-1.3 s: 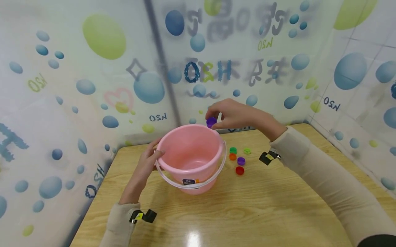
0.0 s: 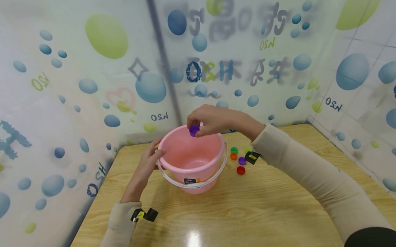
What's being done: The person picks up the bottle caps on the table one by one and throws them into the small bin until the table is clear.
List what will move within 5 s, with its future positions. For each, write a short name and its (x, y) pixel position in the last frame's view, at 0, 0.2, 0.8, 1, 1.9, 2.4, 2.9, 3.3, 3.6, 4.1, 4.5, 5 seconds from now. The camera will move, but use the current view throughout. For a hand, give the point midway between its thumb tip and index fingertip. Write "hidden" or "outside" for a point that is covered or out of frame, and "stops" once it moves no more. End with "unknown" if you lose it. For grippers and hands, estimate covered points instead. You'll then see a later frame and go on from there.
right hand: (189, 133) (188, 134) (188, 134) (188, 134) (194, 136) (206, 130) (225, 129) (235, 134) (239, 138) (241, 148) (240, 153) (240, 155)

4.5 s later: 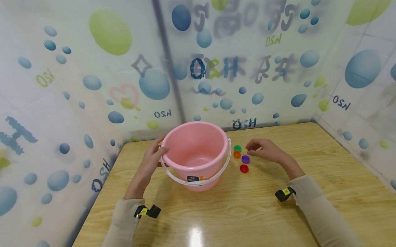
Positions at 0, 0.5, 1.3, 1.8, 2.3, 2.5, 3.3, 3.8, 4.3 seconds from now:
right hand: (244, 151) (244, 154) (241, 156) (240, 158) (240, 159) (241, 159) (241, 159) (241, 158) (242, 156)

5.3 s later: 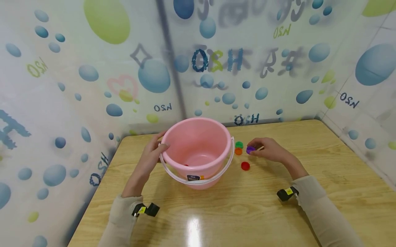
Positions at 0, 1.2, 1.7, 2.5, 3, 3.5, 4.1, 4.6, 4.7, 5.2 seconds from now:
purple bottle cap: (251, 150) (252, 148) (253, 148) (253, 147) (253, 146) (254, 145) (255, 144) (255, 142) (255, 142) (253, 136)
right hand: (246, 150) (248, 149) (248, 148) (249, 147) (248, 147) (249, 146) (250, 145) (250, 142) (249, 142) (249, 136)

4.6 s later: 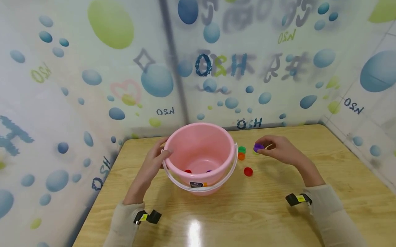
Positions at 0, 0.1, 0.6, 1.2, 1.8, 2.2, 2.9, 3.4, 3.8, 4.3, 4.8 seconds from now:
purple bottle cap: (259, 148) (258, 147) (257, 141) (257, 131) (257, 127) (257, 123) (239, 118) (221, 120) (209, 123) (200, 125) (199, 127)
right hand: (253, 147) (253, 147) (252, 141) (252, 133) (253, 128) (252, 124) (233, 119) (216, 123) (204, 126) (195, 128) (193, 129)

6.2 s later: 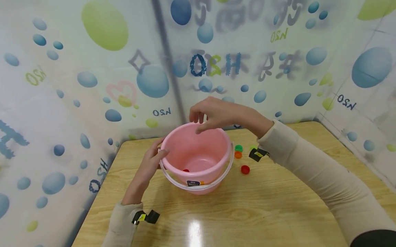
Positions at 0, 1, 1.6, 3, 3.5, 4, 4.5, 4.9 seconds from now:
right hand: (191, 128) (240, 141) (243, 158) (243, 166) stops

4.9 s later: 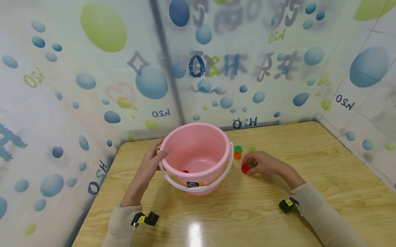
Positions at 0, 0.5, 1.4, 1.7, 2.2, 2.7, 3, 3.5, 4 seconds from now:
red bottle cap: (246, 169) (245, 168) (247, 163) (247, 161) (248, 158) (247, 157) (246, 153) (247, 146) (247, 138)
right hand: (242, 170) (241, 169) (242, 164) (243, 161) (243, 159) (243, 157) (242, 154) (242, 148) (242, 140)

